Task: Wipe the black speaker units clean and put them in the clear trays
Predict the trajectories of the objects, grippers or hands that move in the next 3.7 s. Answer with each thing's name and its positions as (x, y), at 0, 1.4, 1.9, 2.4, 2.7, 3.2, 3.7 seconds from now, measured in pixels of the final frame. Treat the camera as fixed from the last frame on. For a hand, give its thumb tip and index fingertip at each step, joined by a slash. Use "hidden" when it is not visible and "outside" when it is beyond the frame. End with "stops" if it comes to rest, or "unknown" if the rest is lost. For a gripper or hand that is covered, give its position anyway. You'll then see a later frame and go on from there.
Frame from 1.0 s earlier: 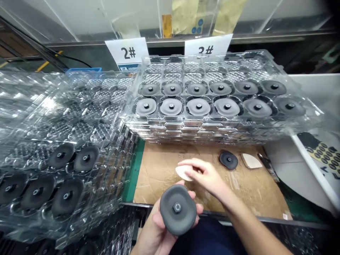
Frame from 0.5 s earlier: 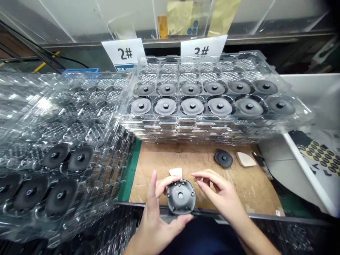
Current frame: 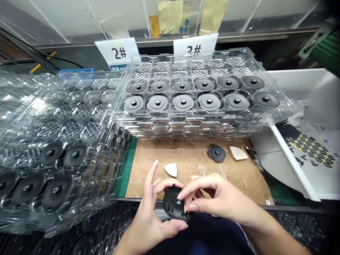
black oval speaker unit: (177, 203) outside hidden hidden hidden (24, 153) (24, 153)
white wedge sponge: (171, 169) (171, 169) (171, 169) (171, 169) (171, 169) (171, 169) (164, 177)
black oval speaker unit: hidden hidden outside outside (232, 162) (167, 184) (132, 175)
left hand: (185, 226)/(155, 164) outside unknown
right hand: (187, 210)/(178, 199) (197, 184)/(192, 185) (257, 142)/(247, 128) outside (220, 166)/(227, 134) (170, 199)/(170, 171) (167, 177)/(163, 174)

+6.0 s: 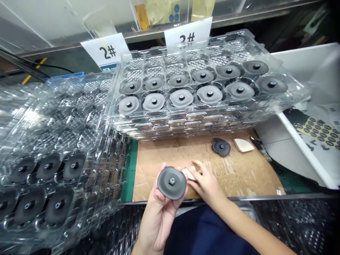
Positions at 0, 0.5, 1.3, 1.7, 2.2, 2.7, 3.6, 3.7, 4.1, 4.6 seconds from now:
white wedge sponge: (189, 174) (192, 171) (191, 176) (190, 180) (188, 184) (189, 174) (182, 199) (180, 180) (171, 197) (187, 172)
black oval speaker unit: (172, 182) (173, 179) (173, 169) (174, 185) (168, 180) (165, 170) (165, 182) (168, 182) (163, 184) (161, 181)
left hand: (158, 187)/(162, 165) (165, 184)/(164, 164) (174, 198)/(173, 172) (169, 194)/(160, 166) (164, 185)/(153, 164) (154, 176)/(157, 160) (171, 192)/(157, 168) (171, 194)/(157, 169) (171, 194)/(155, 169) (160, 189)/(152, 167)
right hand: (190, 177)/(186, 168) (191, 172)/(185, 167) (180, 204)/(163, 188) (204, 200)/(189, 189) (194, 192)/(180, 188) (190, 173)/(184, 166) (186, 196)/(173, 190) (187, 193)/(174, 185) (184, 199)/(171, 192) (188, 173)/(181, 168)

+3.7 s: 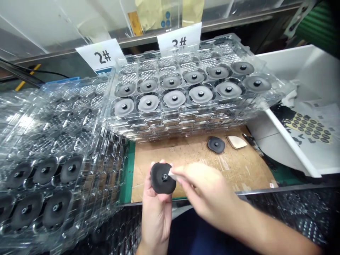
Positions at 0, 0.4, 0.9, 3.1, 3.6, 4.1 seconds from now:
white wedge sponge: (174, 175) (166, 191) (181, 168) (190, 168) (152, 212) (153, 206)
black oval speaker unit: (164, 178) (159, 181) (157, 178) (176, 189) hidden hidden
left hand: (166, 189)/(153, 166) (167, 189)/(151, 167) (156, 185)/(148, 165) (164, 198)/(172, 172) (170, 193)/(175, 187) unknown
right hand: (181, 186)/(168, 180) (178, 192)/(166, 187) (183, 169)/(176, 165) (191, 170)/(185, 168) (172, 206)/(161, 208) (172, 198)/(161, 199)

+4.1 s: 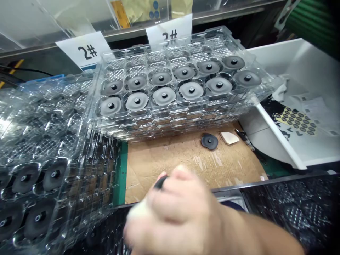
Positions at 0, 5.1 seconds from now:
white wedge sponge: (138, 212) (173, 167)
right hand: (158, 202)/(148, 204) outside

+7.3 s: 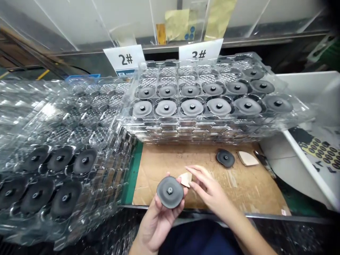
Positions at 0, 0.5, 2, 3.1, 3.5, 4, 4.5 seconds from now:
white wedge sponge: (185, 179) (186, 165) (203, 180) hidden (197, 182) (181, 178) (201, 202)
black oval speaker unit: (170, 191) (165, 175) (188, 181) (202, 205) (185, 195) (188, 196) (180, 190)
left hand: (157, 194)/(167, 177) (156, 180)/(161, 166) (181, 185)/(179, 165) (203, 203)/(202, 184) (168, 197)/(180, 175) (181, 194)/(184, 175) (184, 195)/(174, 172)
right hand: (190, 184)/(185, 170) (181, 169)/(175, 165) (213, 186)/(204, 172) (206, 193)/(191, 195) (201, 186)/(198, 174) (208, 181)/(199, 170) (203, 188)/(194, 186)

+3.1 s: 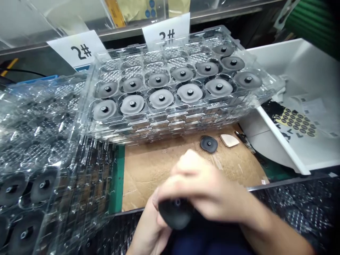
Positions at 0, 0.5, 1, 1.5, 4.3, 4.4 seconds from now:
white wedge sponge: hidden (186, 173) (162, 177) (187, 196) (172, 181) (169, 182)
black oval speaker unit: (177, 208) (162, 198) (165, 199) (157, 195) (164, 203) (161, 195)
left hand: (175, 208)/(179, 182) (140, 208)/(160, 176) (154, 202)/(162, 176) (158, 201)/(152, 174) (160, 204)/(159, 178) (158, 201)/(158, 176)
right hand: (177, 196)/(161, 202) (188, 179)/(184, 167) (183, 179)/(172, 170) (182, 185)/(174, 186) (186, 191)/(163, 192) (177, 194)/(157, 197)

